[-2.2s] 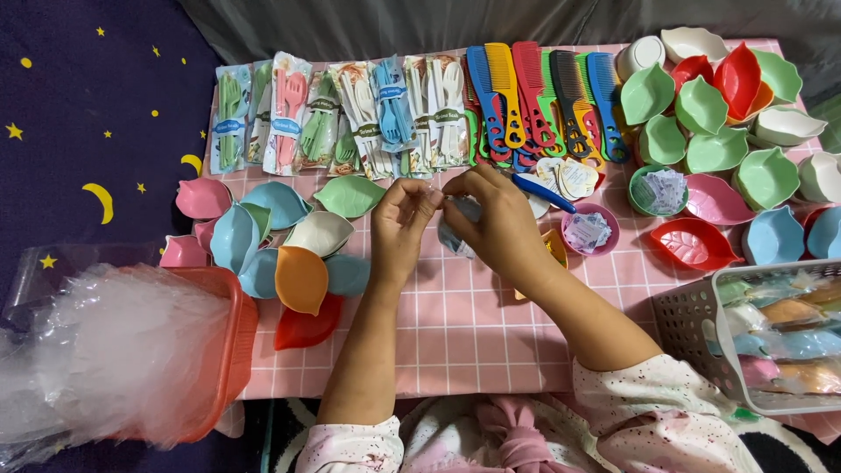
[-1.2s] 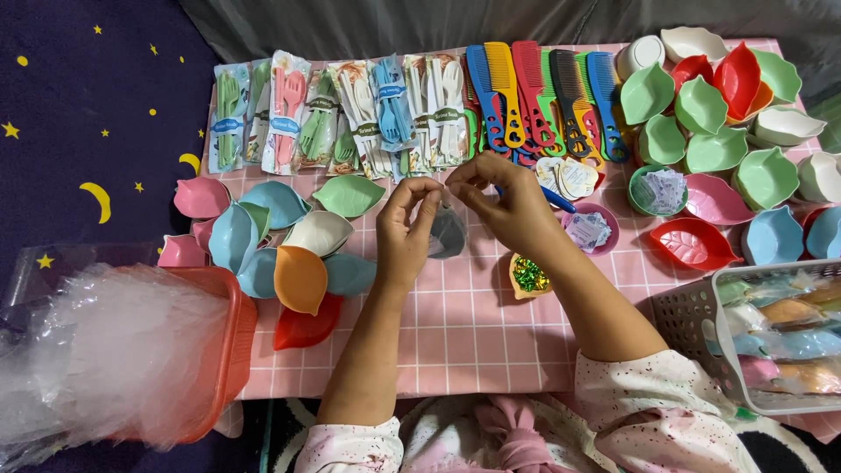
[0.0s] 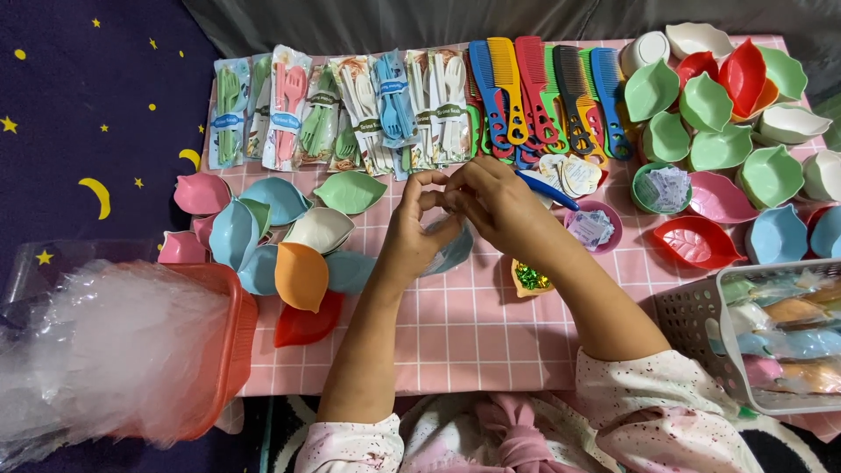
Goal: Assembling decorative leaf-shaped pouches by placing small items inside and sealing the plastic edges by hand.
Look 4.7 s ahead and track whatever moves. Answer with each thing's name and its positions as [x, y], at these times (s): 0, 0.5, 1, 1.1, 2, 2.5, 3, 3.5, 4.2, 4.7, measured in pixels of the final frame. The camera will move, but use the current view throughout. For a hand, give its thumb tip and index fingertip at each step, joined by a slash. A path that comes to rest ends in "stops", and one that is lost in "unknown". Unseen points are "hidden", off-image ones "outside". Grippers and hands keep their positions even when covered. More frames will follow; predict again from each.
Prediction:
blue leaf dish in clear pouch: [448, 246] [459, 252] [458, 248] [457, 249] [460, 229] [447, 216] [445, 222] [443, 242] [451, 228] [450, 241]
left hand: [462, 220]/[452, 182] [471, 226]/[459, 185] [473, 227]/[463, 189] [472, 228]/[462, 190] [430, 189]/[425, 187] [429, 190]/[418, 199] [428, 185]/[429, 188] [431, 186]/[435, 174] [458, 206]/[446, 184] [463, 210]/[457, 192]
right hand: [455, 196]/[453, 194] [460, 197]/[462, 196] [465, 205]/[473, 205] [462, 202]/[472, 205] [438, 203]/[445, 194] [435, 193]/[441, 199] [436, 200]/[446, 201] [450, 187]/[445, 181] [467, 177]/[458, 171] [456, 191]/[452, 188]

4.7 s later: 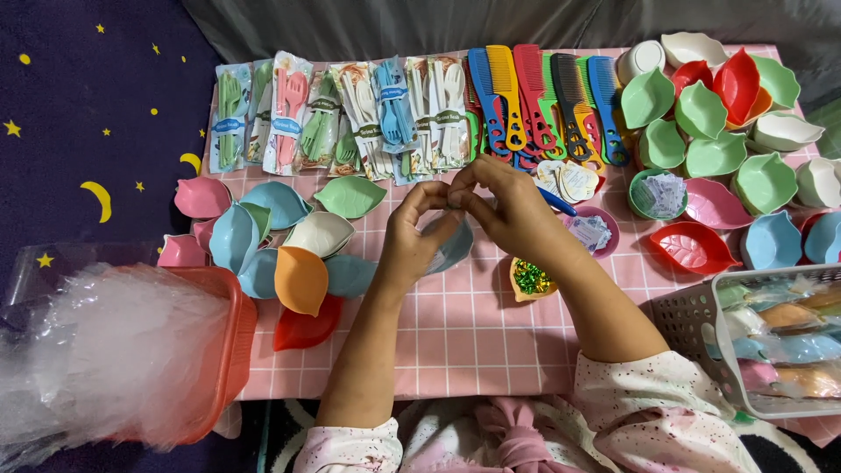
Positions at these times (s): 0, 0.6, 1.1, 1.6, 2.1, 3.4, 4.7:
blue leaf dish in clear pouch: [449, 244] [443, 252] [450, 236] [455, 224] [456, 231] [439, 248] [447, 246]
left hand: [463, 214]/[456, 196] [456, 216]/[461, 208] [454, 210]/[456, 202] [435, 194]/[427, 193] [428, 196]/[422, 194] [422, 188]/[432, 179] [457, 205]/[458, 203]
right hand: [456, 196]/[452, 193] [453, 196]/[451, 195] [471, 185]/[463, 174] [444, 213]/[447, 196] [433, 208]/[444, 197] [438, 205]/[433, 203] [454, 183]/[451, 182]

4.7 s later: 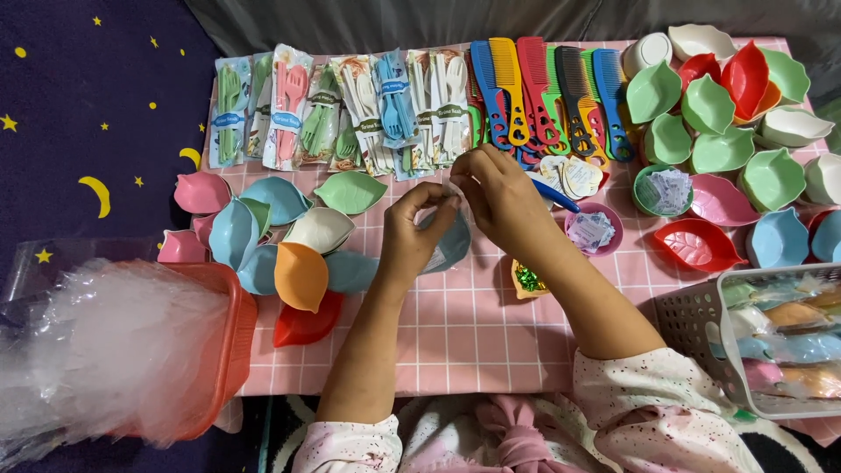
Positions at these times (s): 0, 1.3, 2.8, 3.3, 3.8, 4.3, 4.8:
blue leaf dish in clear pouch: [448, 242] [453, 237] [491, 253] [698, 281] outside outside outside
left hand: [458, 200]/[459, 198] [456, 214]/[461, 202] [478, 213]/[480, 216] [428, 193]/[444, 180] stops
right hand: [455, 178]/[452, 177] [451, 187]/[452, 182] [478, 228]/[494, 218] unknown

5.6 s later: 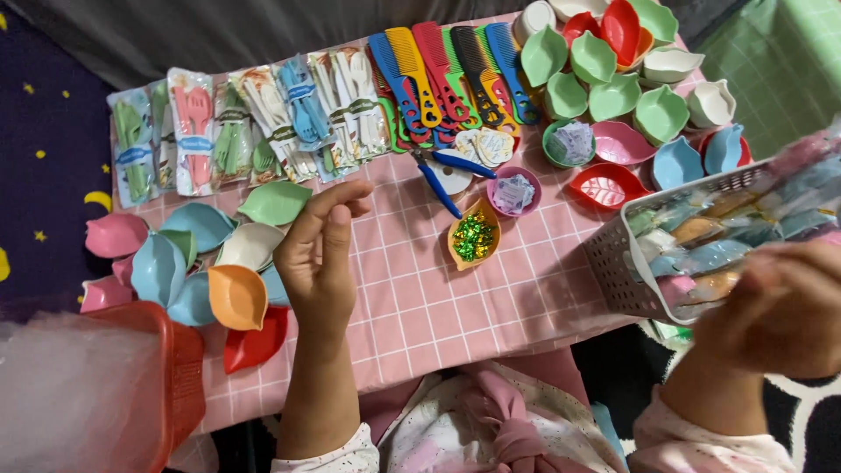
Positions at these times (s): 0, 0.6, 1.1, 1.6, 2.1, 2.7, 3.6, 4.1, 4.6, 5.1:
green leaf-shaped dish: [275, 202] [275, 202] [275, 202] [274, 206] [350, 231] [356, 196] [390, 213] [396, 224] [392, 238] [381, 235]
clear plastic bag: hidden hidden [57, 429] [45, 449] [345, 374] [380, 308] [386, 254] [394, 255] [391, 254] [383, 249]
left hand: [338, 210]/[361, 190] [139, 463]/outside [103, 428]/[94, 453] outside [302, 352]/[299, 342] [369, 265]/[374, 262] [358, 199]/[386, 198] [376, 201]/[408, 216] [370, 205]/[403, 217] [356, 195]/[406, 206]

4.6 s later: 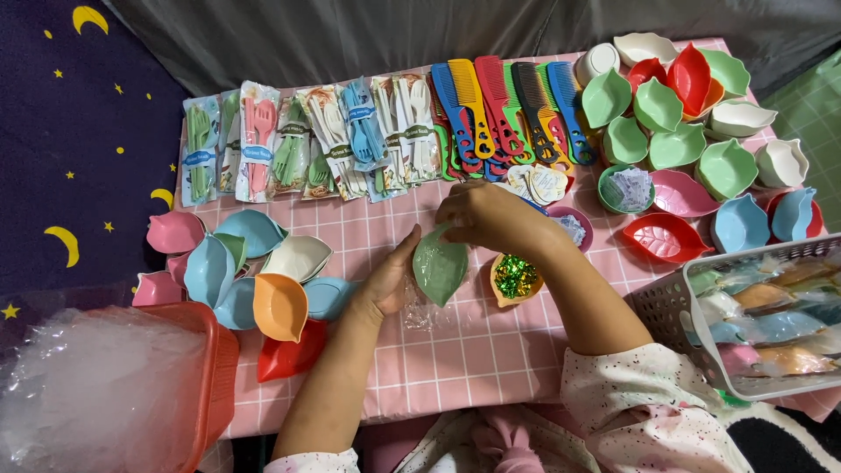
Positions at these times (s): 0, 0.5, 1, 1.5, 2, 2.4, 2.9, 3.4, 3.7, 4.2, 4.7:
green leaf-shaped dish: [440, 264] [433, 263] [430, 268] [437, 267] [439, 268] [453, 288] [458, 299] [449, 294] [453, 296] [452, 287] [452, 269]
clear plastic bag: [434, 279] [429, 274] [431, 267] [435, 266] [437, 269] [449, 290] [453, 294] [447, 290] [451, 289] [452, 278] [455, 260]
heart-shaped paper tag: hidden hidden hidden [546, 183] [547, 185] [528, 182] [485, 246] [466, 266] [458, 293] [453, 292] [454, 275]
left hand: [418, 228]/[446, 241] [410, 218]/[454, 233] [399, 220]/[447, 233] [408, 220]/[452, 237] [414, 222]/[456, 242] [443, 245]/[466, 252] [456, 253]/[476, 252] [449, 246]/[471, 246] [450, 257]/[467, 245] [457, 272]/[468, 248] [442, 247]/[456, 230]
right hand: [439, 232]/[437, 222] [439, 216]/[437, 212] [533, 156]/[532, 146] [549, 185]/[571, 177] [555, 185]/[573, 176] [541, 181]/[534, 162] [479, 235]/[474, 223] [468, 253]/[469, 254] [469, 268]/[466, 263] [478, 246]/[473, 239] [472, 239]/[473, 235]

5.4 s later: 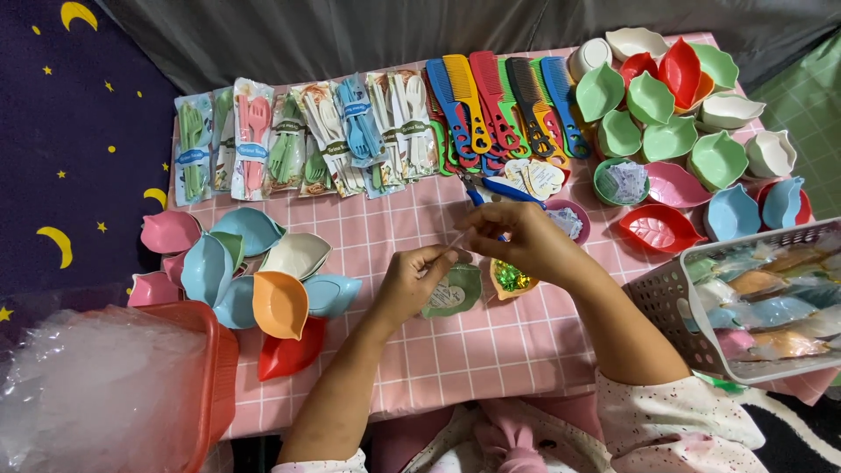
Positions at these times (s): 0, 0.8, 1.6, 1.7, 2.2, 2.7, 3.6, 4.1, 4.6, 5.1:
green leaf-shaped dish: [451, 290] [445, 273] [456, 276] [455, 275] [458, 254] [459, 264] [482, 233] [477, 239] [466, 232] [478, 244]
clear plastic bag: [452, 277] [445, 264] [453, 270] [453, 270] [454, 249] [455, 259] [479, 225] [474, 231] [465, 225] [475, 235]
heart-shaped paper tag: [447, 296] [443, 277] [452, 282] [451, 281] [456, 259] [459, 270] [480, 242] [476, 248] [463, 240] [477, 256]
left hand: [458, 259]/[469, 259] [439, 243]/[440, 238] [450, 251]/[450, 252] [454, 254]/[454, 253] [439, 242]/[446, 233] [433, 241]/[432, 239] [470, 209]/[468, 193] [463, 205]/[462, 198] [451, 194]/[447, 195] [463, 211]/[462, 199]
right hand: [470, 246]/[460, 235] [444, 235]/[427, 225] [449, 244]/[435, 240] [447, 243]/[435, 244] [446, 233]/[441, 224] [451, 239]/[449, 238] [481, 199]/[466, 196] [475, 199]/[458, 184] [466, 207]/[465, 198] [468, 205]/[458, 199]

